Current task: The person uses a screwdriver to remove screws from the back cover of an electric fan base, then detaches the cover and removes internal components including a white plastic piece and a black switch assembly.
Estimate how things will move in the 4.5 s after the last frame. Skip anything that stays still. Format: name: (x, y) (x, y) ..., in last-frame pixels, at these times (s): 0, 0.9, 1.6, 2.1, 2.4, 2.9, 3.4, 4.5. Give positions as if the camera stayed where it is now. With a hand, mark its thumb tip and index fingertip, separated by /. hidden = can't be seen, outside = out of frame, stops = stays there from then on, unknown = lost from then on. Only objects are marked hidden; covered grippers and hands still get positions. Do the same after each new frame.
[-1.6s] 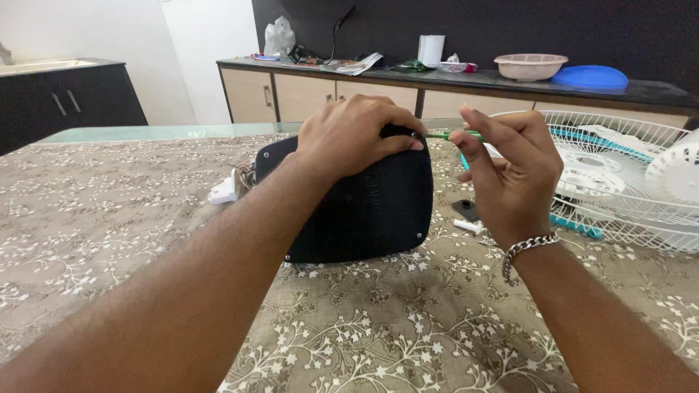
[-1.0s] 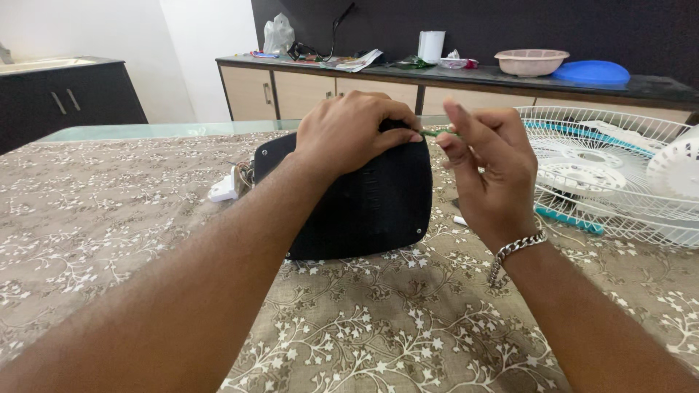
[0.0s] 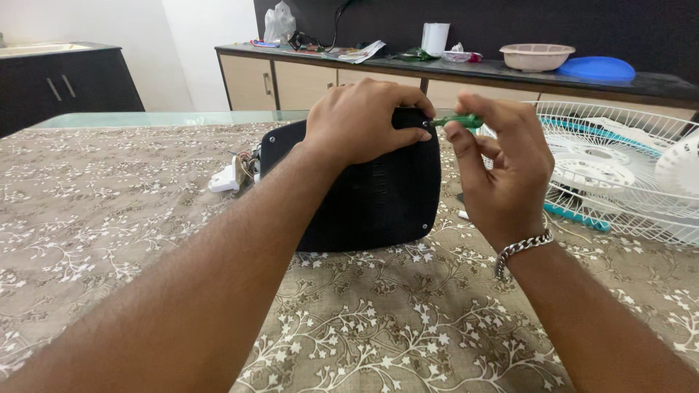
green screwdriver: (455, 121) (451, 125) (448, 131) (453, 120) (446, 126) (456, 122) (464, 112) (407, 194)
left hand: (426, 141)/(425, 113) (425, 140)/(426, 116) (424, 140)/(427, 117) (423, 137)/(428, 117) (424, 137)/(425, 118) (423, 138)/(426, 119) (425, 138)/(425, 119) (436, 131)/(412, 121)
right hand: (452, 129)/(464, 101) (459, 136)/(455, 112) (436, 137)/(445, 124) (448, 125)/(456, 104) (442, 132)/(444, 117) (451, 118)/(459, 91) (465, 116)/(499, 70) (393, 195)/(393, 176)

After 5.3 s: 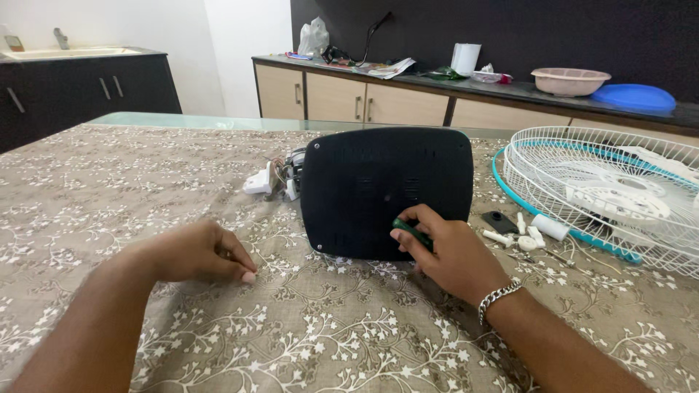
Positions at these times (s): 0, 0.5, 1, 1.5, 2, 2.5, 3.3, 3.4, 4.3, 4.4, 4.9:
green screwdriver: (414, 234) (416, 218) (397, 222) (339, 175) (328, 178) (328, 178) (331, 158) hidden hidden hidden hidden
left hand: (255, 278)/(252, 269) (308, 181)/(293, 157) (348, 168)/(316, 130) (331, 170)/(318, 139) (319, 172)/(313, 146) (318, 167)/(317, 144) (315, 161)/(321, 146) (315, 161)/(323, 148) (320, 158)/(317, 141) (320, 158)/(318, 143) (318, 160)/(319, 148)
right hand: (396, 235)/(402, 225) (407, 224)/(400, 214) (375, 237)/(376, 216) (321, 180)/(324, 161) (314, 180)/(314, 162) (310, 177)/(310, 162) (308, 176)/(291, 157) (313, 172)/(301, 152) (327, 166)/(310, 136) (328, 170)/(305, 139) (318, 167)/(303, 138)

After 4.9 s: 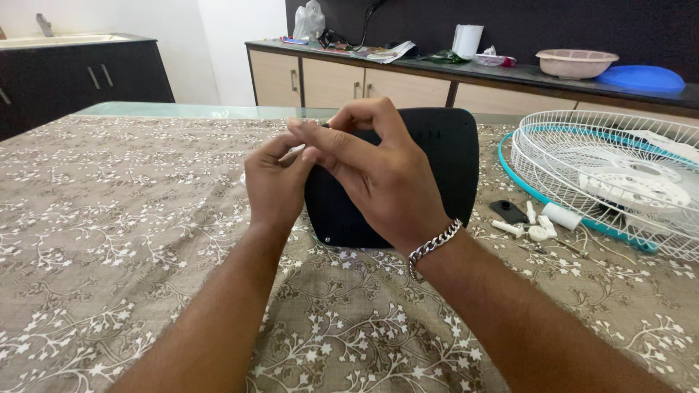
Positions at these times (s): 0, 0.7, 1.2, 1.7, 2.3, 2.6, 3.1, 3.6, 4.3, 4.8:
green screwdriver: hidden (322, 153) (325, 146) (327, 138) hidden hidden hidden hidden hidden hidden
right hand: (314, 155)/(295, 121) (310, 166)/(308, 134) (317, 150)/(307, 125) (313, 140)/(306, 109) (309, 161)/(292, 124) (319, 153)/(292, 110) (321, 167)/(291, 130) (321, 158)/(307, 124) (316, 160)/(298, 130) (315, 157)/(299, 125)

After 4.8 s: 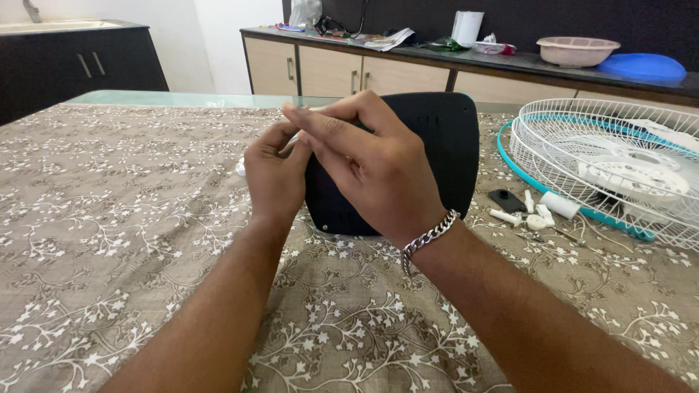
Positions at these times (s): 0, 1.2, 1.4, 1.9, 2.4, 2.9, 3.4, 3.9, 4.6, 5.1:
green screwdriver: hidden hidden hidden hidden (322, 136) (315, 132) (311, 143) (329, 130) (353, 113) (366, 175)
small metal screw: hidden hidden hidden hidden hidden hidden hidden hidden (315, 120) (255, 184)
left hand: (308, 133)/(313, 121) (310, 138)/(311, 116) (310, 136)/(313, 118) (311, 140)/(314, 116) (313, 134)/(316, 111) (308, 142)/(311, 114) (310, 140)/(315, 111) (310, 138)/(316, 115) (322, 120)/(308, 124) (251, 185)/(244, 193)
right hand: (310, 140)/(293, 106) (304, 157)/(284, 133) (314, 148)/(293, 114) (317, 146)/(298, 117) (309, 160)/(287, 142) (308, 159)/(294, 141) (305, 150)/(288, 119) (317, 146)/(301, 121) (344, 95)/(350, 63) (342, 143)/(340, 123)

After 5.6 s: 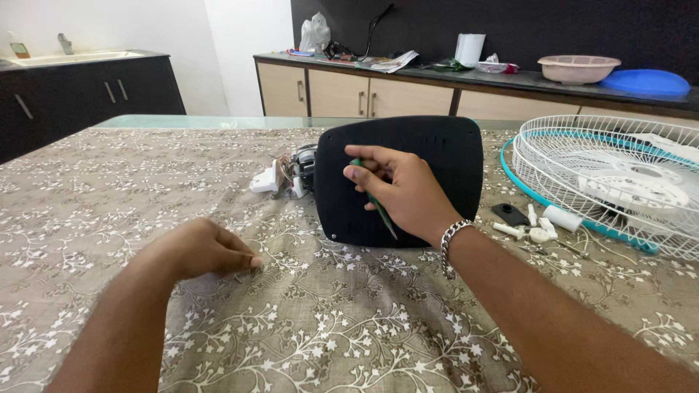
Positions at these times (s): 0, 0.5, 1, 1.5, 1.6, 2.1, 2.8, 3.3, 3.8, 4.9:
black fan base: (399, 182) (400, 183) (414, 158) (394, 126) (395, 126) (389, 128) (391, 129) (392, 131) (394, 131) (398, 133)
green screwdriver: (375, 200) (394, 194) (397, 204) (405, 178) (406, 180) (400, 189) (396, 190) (383, 187) (378, 193) hidden
left hand: (261, 258)/(251, 260) (348, 200)/(336, 213) (360, 172)/(365, 184) (344, 166)/(359, 171) (346, 166)/(357, 172) (344, 166)/(352, 171) (345, 164)/(356, 172) (347, 165)/(355, 171) stops
right hand: (349, 173)/(347, 154) (410, 151)/(387, 154) (428, 157)/(394, 177) (399, 181)/(394, 176) (399, 183)/(396, 179) (387, 188)/(401, 179) (382, 194)/(389, 184) (374, 194)/(380, 186) (370, 200)/(372, 186) (366, 205)/(349, 181)

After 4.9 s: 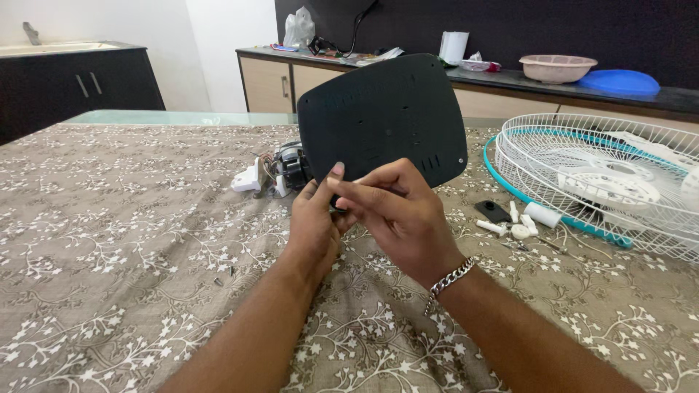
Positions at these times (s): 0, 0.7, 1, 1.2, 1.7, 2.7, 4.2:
green screwdriver: hidden (354, 198) (352, 199) hidden hidden (347, 213) (371, 206)
right hand: (351, 205)/(333, 181) (363, 208)/(352, 180) (359, 209)/(347, 175) (347, 229)/(341, 194) (350, 214)/(340, 186) (345, 222)/(337, 195) (351, 213)/(355, 205)

